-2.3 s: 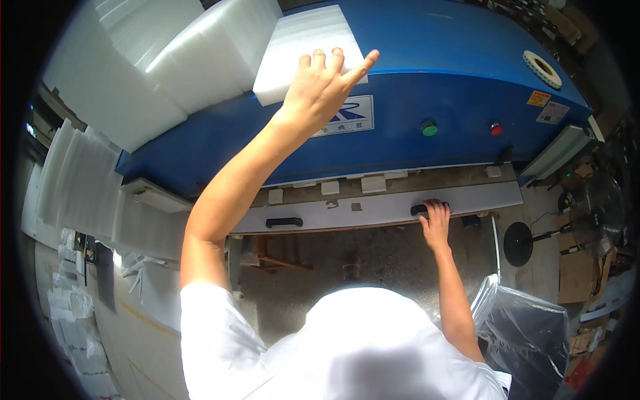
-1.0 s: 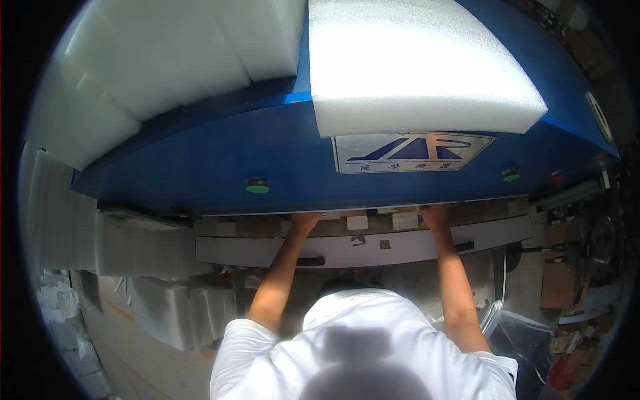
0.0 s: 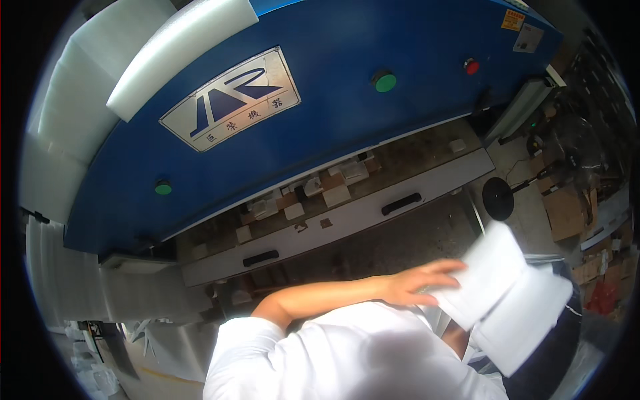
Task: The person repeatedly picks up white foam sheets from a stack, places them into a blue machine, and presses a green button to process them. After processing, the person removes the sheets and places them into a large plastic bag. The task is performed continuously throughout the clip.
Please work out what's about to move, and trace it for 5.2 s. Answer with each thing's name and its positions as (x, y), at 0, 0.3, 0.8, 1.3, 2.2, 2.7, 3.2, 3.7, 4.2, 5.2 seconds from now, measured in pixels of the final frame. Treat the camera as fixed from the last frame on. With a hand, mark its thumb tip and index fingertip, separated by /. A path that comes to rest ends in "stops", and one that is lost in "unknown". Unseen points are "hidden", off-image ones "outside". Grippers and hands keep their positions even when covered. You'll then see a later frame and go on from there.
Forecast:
white foam sheet: (503, 297) (514, 356) hidden hidden hidden hidden hidden hidden hidden hidden
white foam sheet: (180, 50) (180, 50) (180, 50) (180, 50) (349, 112) (321, 203) (303, 185) hidden hidden hidden
left hand: (431, 302)/(450, 283) (450, 273)/(469, 260) (338, 154)/(340, 149) (447, 263)/(464, 253) (206, 248)/(193, 216) (263, 226)/(252, 216) (250, 192)/(246, 185) (249, 205)/(245, 196) (161, 175)/(122, 175) (412, 216)/(406, 194)
right hand: (505, 264)/(508, 252) (507, 258)/(501, 240) (489, 262)/(477, 248) (459, 259)/(452, 248) (475, 227)/(455, 216) (397, 188)/(401, 174) (353, 163)/(354, 151) (365, 163)/(372, 148) (357, 82)/(395, 46) unknown

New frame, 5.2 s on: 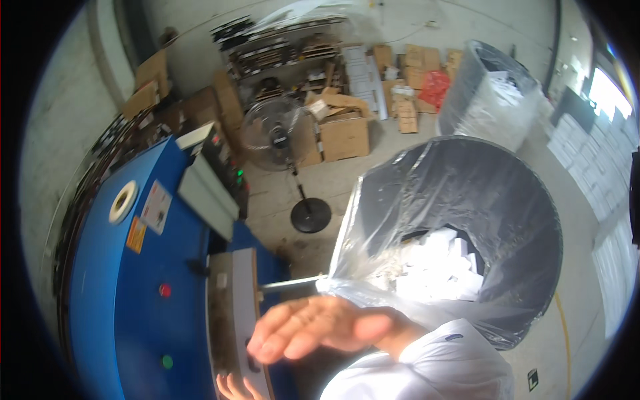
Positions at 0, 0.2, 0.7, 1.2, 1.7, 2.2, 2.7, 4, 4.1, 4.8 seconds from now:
left hand: (246, 379)/(232, 376) (274, 345)/(260, 338) (301, 313)/(288, 303) (264, 380)/(247, 378) outside outside outside (228, 380)/(203, 370) outside unknown
right hand: (390, 321)/(296, 364) (514, 341)/outside (552, 319)/(522, 366) (255, 318)/(257, 326) (255, 359)/(240, 346) (244, 363)/(230, 346) (218, 372)/(210, 365) (342, 269)/(323, 271) (336, 272)/(319, 275) (284, 303)/(275, 312)

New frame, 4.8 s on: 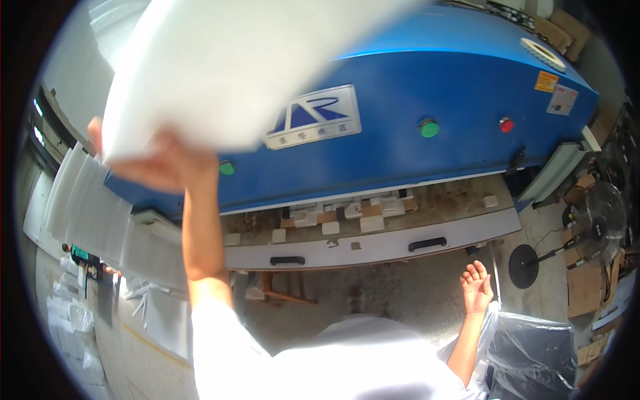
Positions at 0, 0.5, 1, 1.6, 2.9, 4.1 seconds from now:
white foam sheet: (230, 65) (368, 260) (347, 212) hidden hidden hidden
white foam sheet: hidden hidden hidden hidden (208, 51) (316, 87)
left hand: (172, 112)/(122, 110) (299, 243)/(293, 231) (303, 222)/(294, 204) (302, 221)/(298, 211) (187, 33)/(164, 13) (344, 117)/(346, 95)
right hand: (490, 273)/(477, 261) (433, 267)/(442, 248) (396, 199)/(401, 188) (406, 205)/(417, 192) (405, 251)/(414, 231) (416, 254)/(422, 234)

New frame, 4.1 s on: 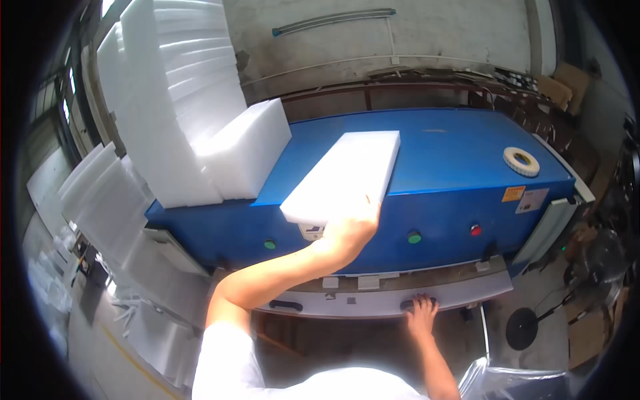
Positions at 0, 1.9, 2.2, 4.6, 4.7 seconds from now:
white foam sheet: (345, 175) (345, 155) (345, 155) (342, 270) (342, 269)
left hand: (361, 213)/(365, 198) (325, 271)/(321, 258) (324, 264)/(321, 255) (316, 270)/(311, 260) (318, 270)/(314, 261)
right hand: (407, 315)/(414, 299) (396, 280)/(400, 274) (408, 262)/(411, 257) (400, 270)/(410, 259) (397, 268)/(405, 258)

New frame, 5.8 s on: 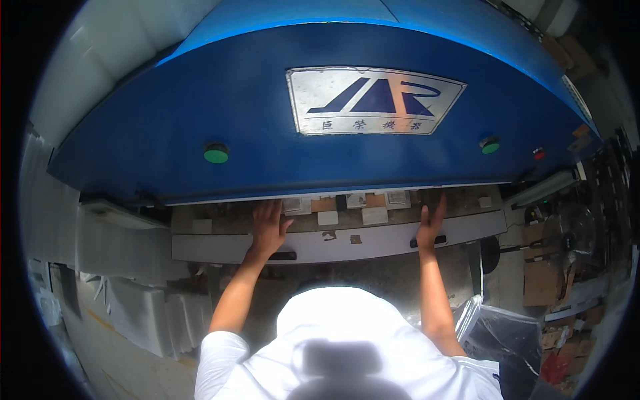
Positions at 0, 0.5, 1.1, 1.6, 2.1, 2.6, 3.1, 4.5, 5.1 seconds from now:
left hand: (291, 220)/(281, 200) (235, 146)/(175, 117) (255, 208)/(224, 198) (257, 248)/(249, 239) (254, 238)/(247, 230) (269, 258)/(246, 254) (295, 246)/(271, 243) (304, 184)/(296, 172) (337, 252)/(331, 246)
right hand: (422, 204)/(440, 192) (482, 139)/(517, 120) (416, 230)/(434, 215) (415, 247)/(424, 233) (421, 250)/(429, 232) (414, 249)/(421, 239) (427, 236)/(435, 229) (407, 202)/(412, 195) (455, 266)/(459, 256)

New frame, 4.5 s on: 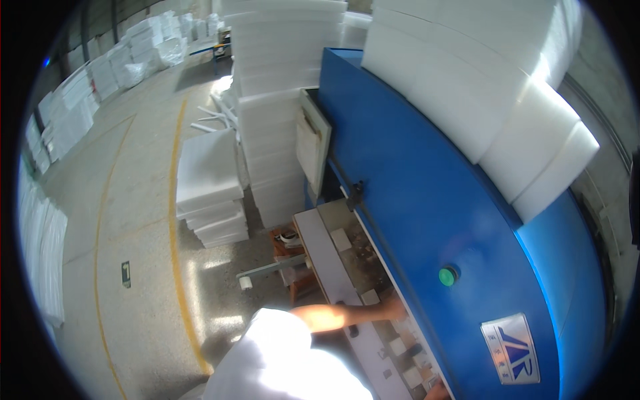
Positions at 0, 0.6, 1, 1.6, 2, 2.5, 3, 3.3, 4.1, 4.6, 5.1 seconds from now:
white foam sheet: (558, 172) (558, 172) (558, 172) (572, 159) (603, 270) (375, 380) (413, 348) (416, 342) hidden hidden hidden
left hand: (412, 308)/(421, 297) (385, 370)/(387, 363) unknown
right hand: (433, 389)/(439, 389) outside unknown

